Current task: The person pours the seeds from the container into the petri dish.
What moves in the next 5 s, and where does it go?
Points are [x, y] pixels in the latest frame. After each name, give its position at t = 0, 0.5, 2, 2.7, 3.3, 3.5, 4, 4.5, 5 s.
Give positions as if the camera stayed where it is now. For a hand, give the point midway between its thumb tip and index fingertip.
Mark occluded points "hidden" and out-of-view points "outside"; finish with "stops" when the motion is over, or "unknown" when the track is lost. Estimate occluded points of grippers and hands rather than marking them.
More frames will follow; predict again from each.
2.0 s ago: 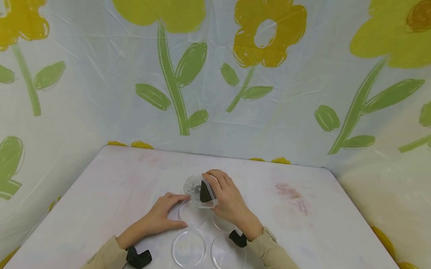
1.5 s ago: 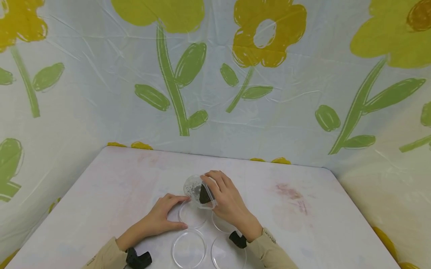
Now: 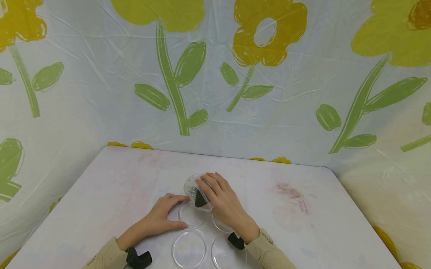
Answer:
clear square plastic seed container: [202, 195] [202, 196] [203, 194] [205, 192] [206, 190] [208, 188] [213, 182] [223, 174] [236, 169]
right hand: [212, 189] [212, 189] [217, 185] [218, 184] [220, 183] [217, 183] [220, 180] [229, 174] [244, 167]

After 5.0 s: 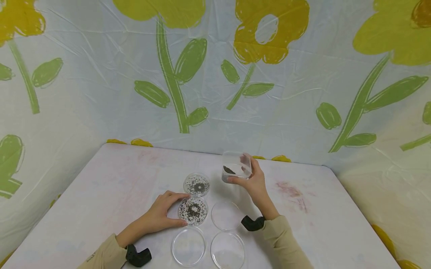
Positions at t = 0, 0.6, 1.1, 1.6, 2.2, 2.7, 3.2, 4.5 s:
clear square plastic seed container: [236, 167] [249, 170] [253, 172] stops
right hand: [244, 166] [258, 167] [264, 171] [264, 171] [271, 167] [278, 158] [255, 170] [234, 214]

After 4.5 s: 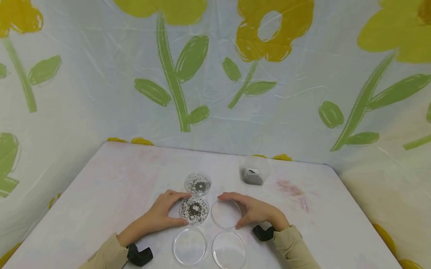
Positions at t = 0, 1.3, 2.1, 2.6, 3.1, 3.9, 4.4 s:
clear round petri dish lid: [226, 214] [223, 211] [214, 203] [201, 200] [197, 204] [193, 208] [193, 209]
right hand: [235, 213] [230, 208] [218, 198] [208, 197] [202, 202] [195, 212] [196, 215]

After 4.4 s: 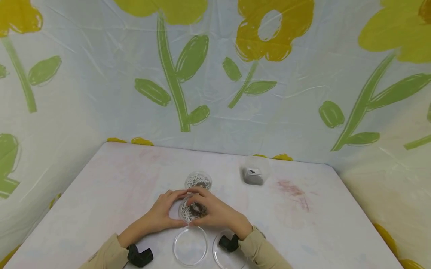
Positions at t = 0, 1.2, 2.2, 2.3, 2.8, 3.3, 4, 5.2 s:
clear square plastic seed container: [255, 171] [255, 171] [255, 171] [255, 171] [256, 171] [255, 173] [253, 171] [234, 175]
left hand: [194, 207] [188, 206] [191, 246] [192, 247] stops
right hand: [196, 216] [207, 198] [285, 159] [284, 161] [269, 171] [263, 172] [261, 170] [240, 177]

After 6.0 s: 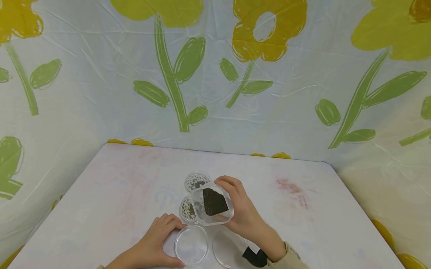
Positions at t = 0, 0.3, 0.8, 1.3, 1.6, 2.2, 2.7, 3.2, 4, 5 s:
clear square plastic seed container: [212, 204] [206, 210] [201, 216] stops
right hand: [222, 199] [219, 204] [212, 210] [212, 211] [212, 211] [214, 208] [213, 210] [209, 212] [208, 212] [212, 209]

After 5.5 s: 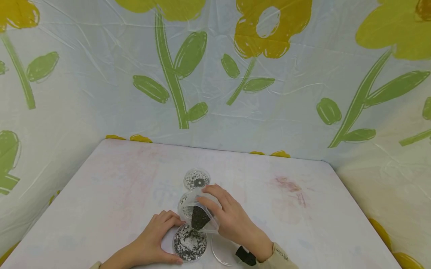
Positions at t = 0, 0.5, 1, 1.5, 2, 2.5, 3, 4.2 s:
clear square plastic seed container: [201, 213] [206, 204] [222, 186] [241, 176] [250, 175] stops
right hand: [217, 203] [214, 200] [229, 187] [248, 174] [257, 175] [260, 176] [272, 173] [238, 245]

